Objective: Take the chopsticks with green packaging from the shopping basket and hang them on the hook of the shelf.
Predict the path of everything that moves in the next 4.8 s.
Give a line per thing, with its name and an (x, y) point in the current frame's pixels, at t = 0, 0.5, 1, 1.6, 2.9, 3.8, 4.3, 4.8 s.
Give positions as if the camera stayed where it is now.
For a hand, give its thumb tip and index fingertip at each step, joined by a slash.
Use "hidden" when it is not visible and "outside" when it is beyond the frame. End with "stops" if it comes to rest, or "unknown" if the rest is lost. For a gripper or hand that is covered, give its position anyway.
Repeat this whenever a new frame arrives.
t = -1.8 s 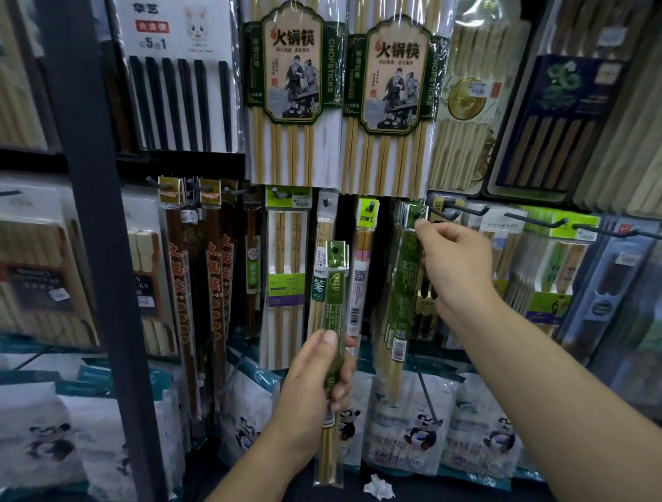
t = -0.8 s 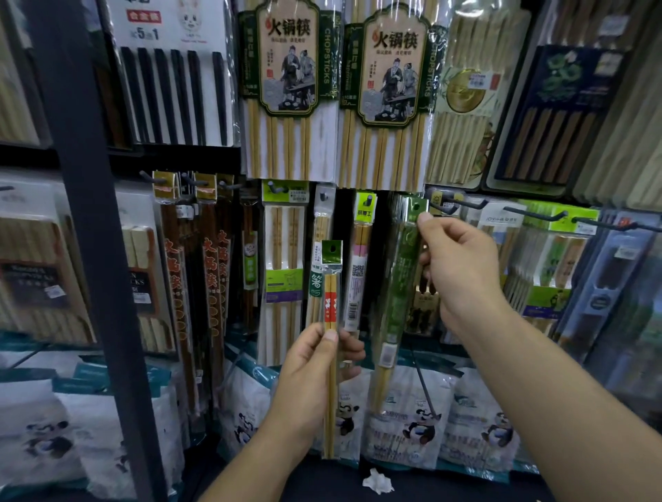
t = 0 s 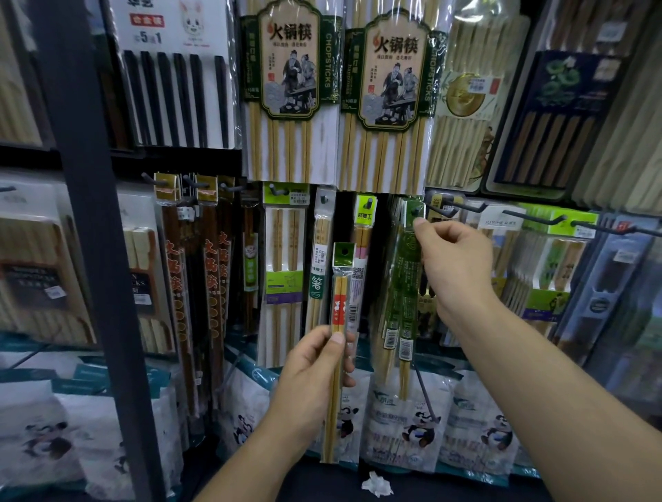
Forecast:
green chopstick pack with red label: (335, 352) (385, 330) (410, 311) (406, 295) (394, 274) (396, 271) hidden hidden
left hand: (339, 334)/(359, 341) (388, 306)/(405, 297) (409, 293)/(416, 291) (401, 286)/(391, 278) (397, 231)/(381, 228) (407, 300)/(389, 275) outside outside
right hand: (420, 219)/(419, 248) (412, 231)/(404, 248) (428, 210)/(422, 238) (423, 227)/(422, 242) (401, 245)/(397, 230) (411, 329)/(401, 317) outside outside

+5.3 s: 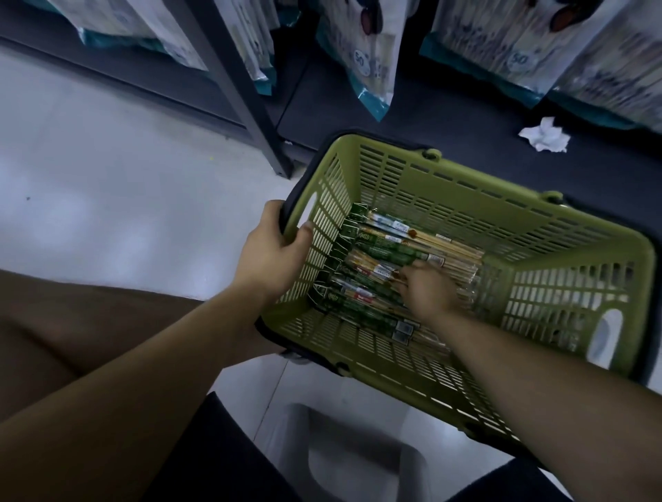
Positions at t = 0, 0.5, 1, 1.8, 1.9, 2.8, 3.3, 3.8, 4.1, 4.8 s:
bunch of green chopstick packs: (403, 277) (400, 256) (328, 249) (304, 229) (303, 229) (314, 240) (305, 241) (305, 233) (308, 228) (359, 239)
green chopstick pack with white sticker: hidden hidden hidden hidden hidden (374, 237) (308, 228) (303, 223) (306, 220) (337, 220)
left hand: (308, 220)/(298, 216) (318, 226)/(311, 202) (342, 218)/(354, 228) (316, 201)/(320, 206) (316, 201)/(320, 209) (341, 204)/(327, 206) (321, 196)/(315, 196) (318, 194)/(311, 196) (321, 196)/(314, 200) (354, 188)/(355, 187)
right hand: (399, 286)/(402, 280) (398, 255)/(405, 268) (348, 260)/(354, 257) (381, 337)/(382, 323) (382, 335)/(383, 330) (369, 252)/(374, 257) (368, 252)/(373, 255) (386, 316)/(393, 284) (393, 312)/(394, 293) (377, 238)/(386, 247)

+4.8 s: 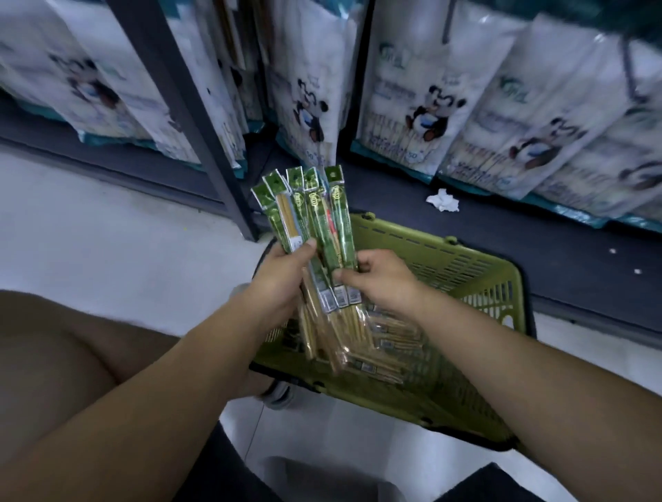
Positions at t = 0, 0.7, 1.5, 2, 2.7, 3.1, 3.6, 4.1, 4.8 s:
bunch of green chopstick packs: (321, 269) (408, 194) outside outside outside outside outside outside outside
green chopstick pack with white sticker: (303, 264) (391, 193) outside outside outside outside outside outside outside
left hand: (314, 240)/(314, 240) (475, 102)/(399, 87) unknown
right hand: (334, 274)/(341, 280) (436, 172)/(439, 175) unknown

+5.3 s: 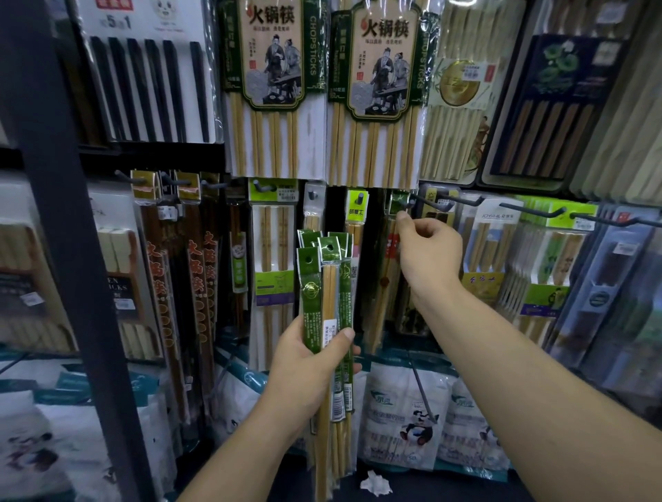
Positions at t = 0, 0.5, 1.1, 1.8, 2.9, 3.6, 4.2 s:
green chopstick pack: hidden (360, 344) (403, 306) (394, 300) (388, 286) (388, 286) hidden
green chopstick pack: hidden hidden hidden hidden (362, 321) (398, 299) (384, 287)
left hand: (347, 330)/(342, 319) (358, 329)/(350, 314) (346, 328)/(342, 325) (343, 325)/(321, 306) (350, 327)/(350, 313) (347, 328)/(343, 322) (354, 334)/(343, 319)
right hand: (407, 210)/(400, 234) (375, 249)/(365, 259) (421, 208)/(418, 242) (415, 209)/(412, 241) (392, 239)/(383, 251) (421, 205)/(418, 234) (411, 207)/(399, 224)

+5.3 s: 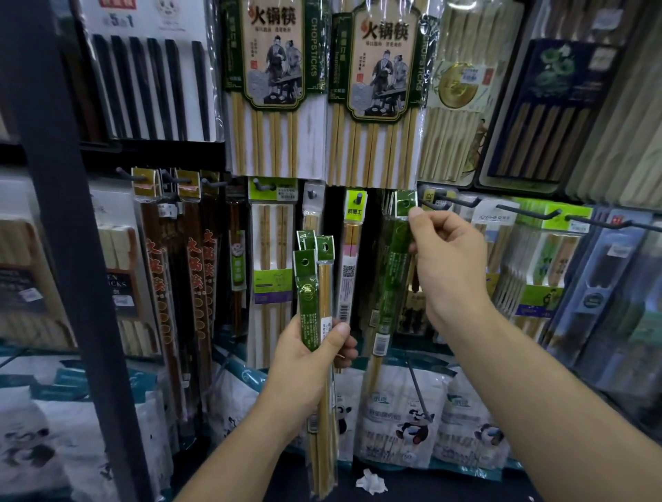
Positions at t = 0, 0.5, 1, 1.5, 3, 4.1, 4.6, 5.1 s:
green chopstick pack: (389, 298) (392, 299) (387, 280) (388, 283) hidden hidden hidden hidden
green chopstick pack with white sticker: (326, 360) (326, 361) (328, 361) (337, 365) (390, 301) (386, 280) stops
green chopstick pack: hidden hidden hidden hidden hidden (336, 366) (371, 321) (395, 304)
left hand: (341, 327)/(339, 325) (349, 320)/(341, 326) (334, 316)/(344, 328) (348, 318)/(351, 323) (338, 319)/(346, 330) (349, 321)/(358, 326) (325, 312)/(343, 333) (329, 317)/(343, 334)
right hand: (415, 208)/(407, 222) (419, 206)/(411, 226) (408, 210)/(403, 231) (361, 255)/(354, 263) (416, 205)/(410, 229) (351, 263)/(349, 282) (395, 226)/(382, 235) (416, 207)/(416, 237)

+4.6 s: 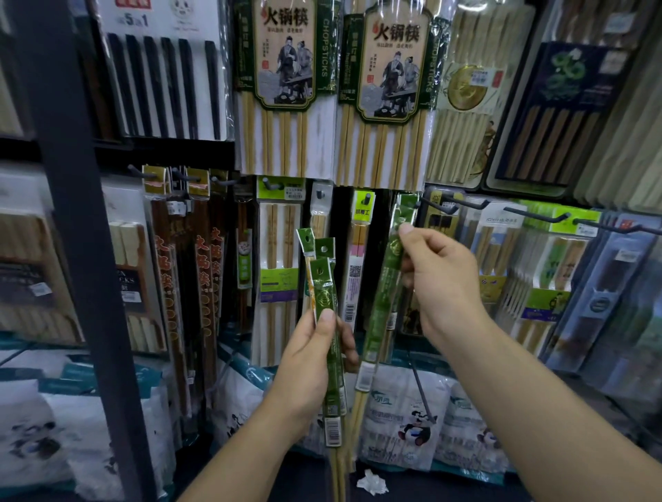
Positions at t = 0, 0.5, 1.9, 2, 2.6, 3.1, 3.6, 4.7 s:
bunch of green chopstick packs: (328, 364) (328, 367) (325, 350) (327, 350) (328, 356) (329, 356) (328, 348) (327, 343)
green chopstick pack: (379, 321) (403, 305) (390, 293) (390, 293) hidden hidden hidden hidden
green chopstick pack: hidden hidden (359, 324) (372, 314) (393, 298) (392, 293) (395, 283) hidden
green chopstick pack: hidden hidden (330, 353) (331, 353) (332, 359) (333, 359) (337, 352) (393, 298)
right hand: (403, 227)/(390, 235) (424, 209)/(424, 238) (400, 233)/(390, 244) (417, 217)/(407, 233) (426, 207)/(423, 232) (422, 208)/(422, 230) (421, 215)/(417, 231) (422, 211)/(414, 228)

